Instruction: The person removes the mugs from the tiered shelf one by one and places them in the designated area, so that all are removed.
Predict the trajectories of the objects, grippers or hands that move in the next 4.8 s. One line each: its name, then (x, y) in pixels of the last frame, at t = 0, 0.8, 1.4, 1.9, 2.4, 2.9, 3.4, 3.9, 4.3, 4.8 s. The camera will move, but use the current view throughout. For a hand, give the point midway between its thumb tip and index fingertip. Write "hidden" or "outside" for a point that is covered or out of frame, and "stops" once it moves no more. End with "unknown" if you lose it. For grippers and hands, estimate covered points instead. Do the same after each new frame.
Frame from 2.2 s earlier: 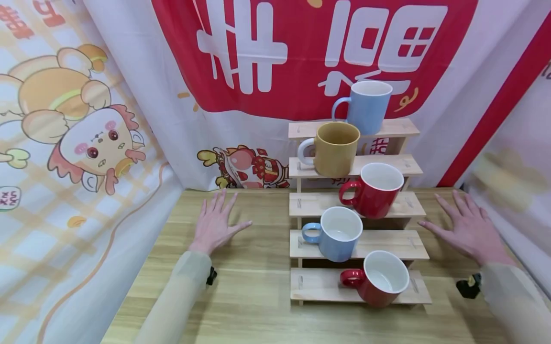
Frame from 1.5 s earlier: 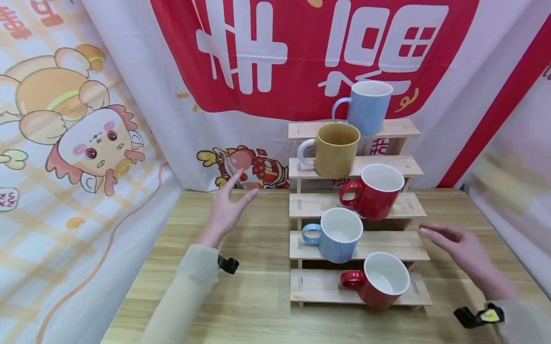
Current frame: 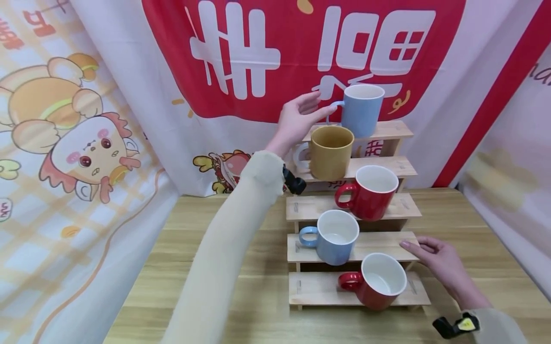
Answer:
light blue mug: (362, 110) (360, 110) (355, 110) (355, 110) (331, 96) (271, 101) (220, 152) (204, 195) (198, 209) (195, 209)
left hand: (320, 100) (331, 108) (325, 106) (329, 106) (307, 96) (247, 102) (200, 158) (187, 204) (185, 215) (183, 217)

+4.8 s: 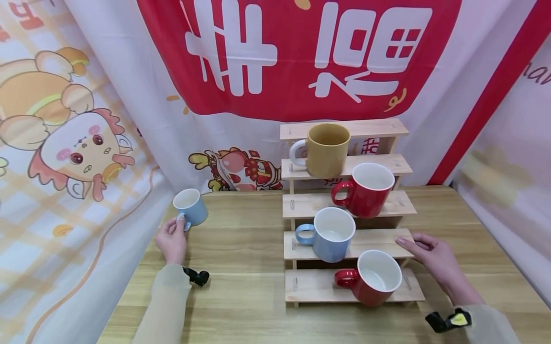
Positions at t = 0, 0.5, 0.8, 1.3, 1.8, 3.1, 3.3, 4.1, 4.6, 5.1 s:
mustard yellow mug: (325, 149) (325, 149) (325, 149) (325, 149) (325, 149) (327, 149) (328, 150) (311, 145) (260, 149) (223, 172)
left hand: (178, 216) (168, 203) (182, 181) (229, 163) (274, 152) (300, 143) (300, 143) (283, 145) (232, 154) (199, 180)

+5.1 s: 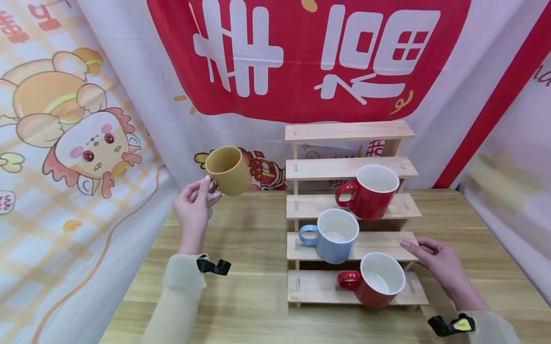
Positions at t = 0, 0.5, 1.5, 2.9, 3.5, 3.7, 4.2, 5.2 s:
mustard yellow mug: (228, 171) (223, 193) (222, 203) stops
left hand: (205, 179) (206, 201) (209, 210) (203, 205) (231, 178) (253, 177) (294, 179) (337, 182)

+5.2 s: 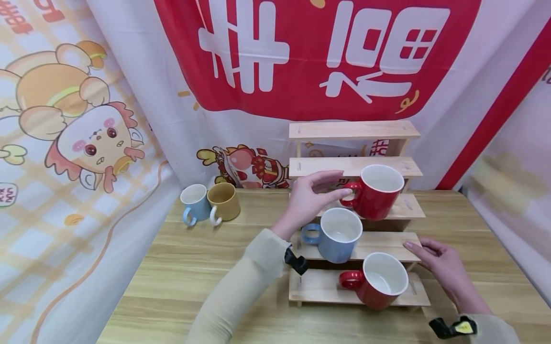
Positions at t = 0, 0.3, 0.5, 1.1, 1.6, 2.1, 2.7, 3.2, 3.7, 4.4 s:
red mug: (377, 191) (377, 191) (378, 191) (377, 191) (377, 191) (378, 188) (343, 166) (287, 162) (260, 167) (252, 182)
left hand: (341, 181) (350, 185) (352, 186) (352, 185) (352, 186) (350, 185) (312, 171) (261, 171) (235, 178) (233, 192)

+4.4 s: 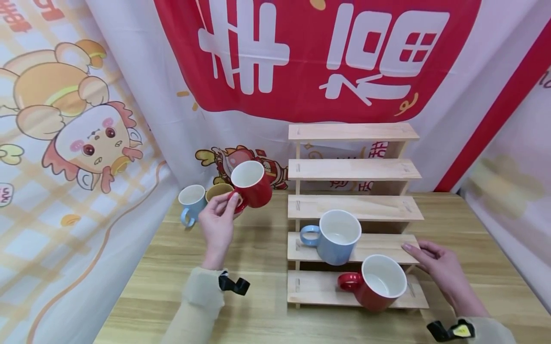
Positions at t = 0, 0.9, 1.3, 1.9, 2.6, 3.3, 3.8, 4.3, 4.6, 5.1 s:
red mug: (251, 183) (252, 199) stops
left hand: (232, 193) (240, 204) (240, 206) (242, 209) (238, 198) (291, 219) (310, 228) stops

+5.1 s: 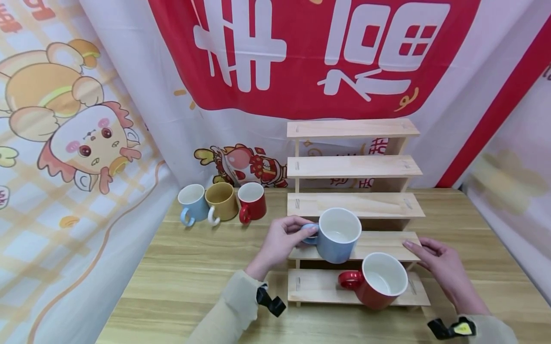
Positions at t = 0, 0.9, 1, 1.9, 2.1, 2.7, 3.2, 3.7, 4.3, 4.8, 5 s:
light blue mug: (338, 235) (316, 233) (309, 233) (218, 221) (204, 223) (190, 233) stops
left hand: (310, 226) (286, 228) (278, 228) (192, 231) (180, 234) (170, 245) (173, 245) (174, 244) (174, 236) (217, 223) (240, 223)

